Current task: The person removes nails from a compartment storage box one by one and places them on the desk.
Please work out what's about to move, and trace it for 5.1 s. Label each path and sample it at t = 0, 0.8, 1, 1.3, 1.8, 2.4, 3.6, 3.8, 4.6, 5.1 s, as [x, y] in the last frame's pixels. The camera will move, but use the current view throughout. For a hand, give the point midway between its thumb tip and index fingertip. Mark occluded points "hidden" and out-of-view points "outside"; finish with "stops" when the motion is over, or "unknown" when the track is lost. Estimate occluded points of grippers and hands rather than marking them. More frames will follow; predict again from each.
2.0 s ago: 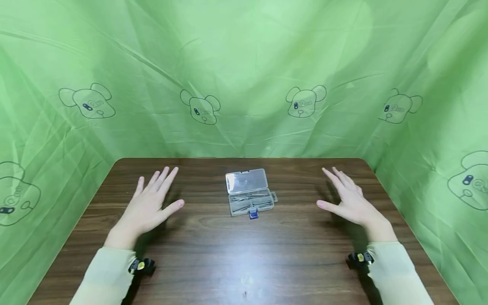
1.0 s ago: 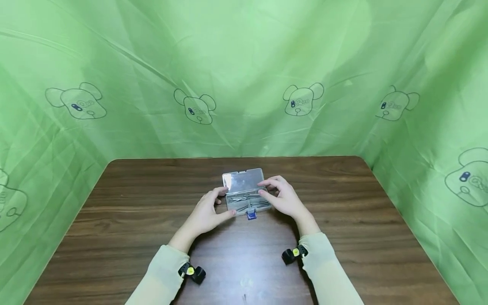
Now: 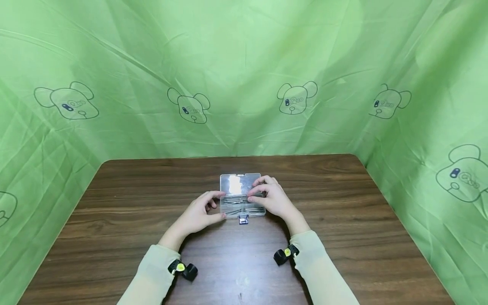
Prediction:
thin metal nail: hidden hidden hidden hidden hidden hidden hidden hidden [264, 182] [282, 184]
right hand: [247, 199] [247, 202] [247, 203] [248, 204] [247, 205] [251, 204] [250, 204] [251, 203] [261, 185] [282, 186]

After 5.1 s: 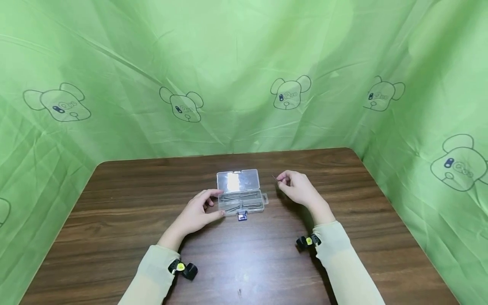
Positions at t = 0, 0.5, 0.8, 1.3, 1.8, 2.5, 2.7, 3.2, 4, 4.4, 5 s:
right hand: [278, 183] [279, 186] [280, 186] [279, 187] [271, 185] [246, 196] [245, 196] [243, 197] [247, 198] stops

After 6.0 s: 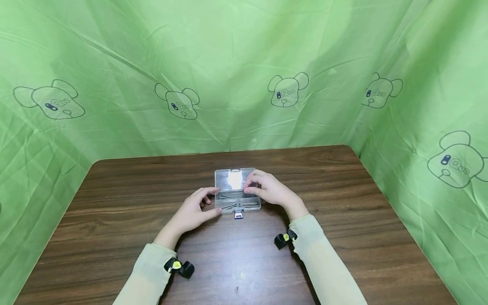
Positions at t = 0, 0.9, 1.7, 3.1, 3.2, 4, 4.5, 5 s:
thin metal nail: [244, 186] [270, 173] [289, 177] [285, 185] stops
right hand: [243, 192] [268, 175] [289, 178] [283, 183] [284, 181] [244, 176] [233, 191] [229, 195]

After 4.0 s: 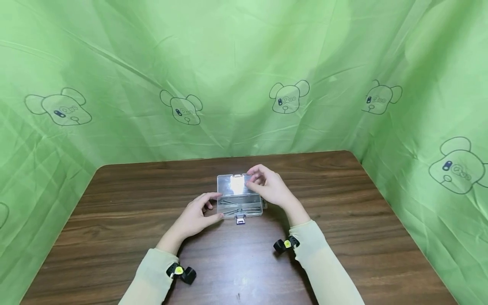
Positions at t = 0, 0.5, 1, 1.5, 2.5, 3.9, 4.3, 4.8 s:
right hand: [246, 180] [235, 195] [231, 200] [232, 202] [237, 204] stops

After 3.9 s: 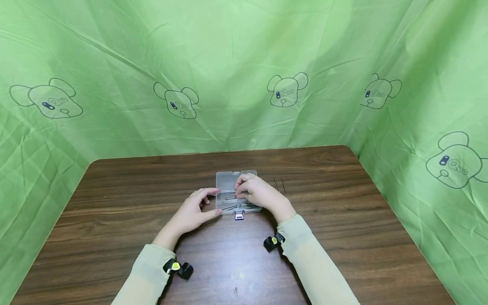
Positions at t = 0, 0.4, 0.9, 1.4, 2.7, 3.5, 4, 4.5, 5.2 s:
thin metal nail: hidden hidden hidden [234, 184] [295, 175] [289, 184] stops
right hand: [235, 198] [236, 199] [236, 196] [237, 185] [294, 176] [290, 185] [290, 186] [291, 184] [280, 178]

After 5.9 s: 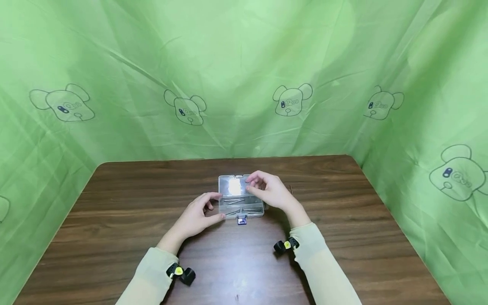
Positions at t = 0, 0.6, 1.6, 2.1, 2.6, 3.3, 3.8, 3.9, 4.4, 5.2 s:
thin metal nail: hidden hidden hidden hidden hidden [242, 194] [276, 180] [282, 178] [294, 186] [298, 193]
right hand: [245, 186] [237, 201] [240, 205] [240, 206] [240, 206] [245, 195] [276, 182] [282, 181] [294, 188] [300, 194]

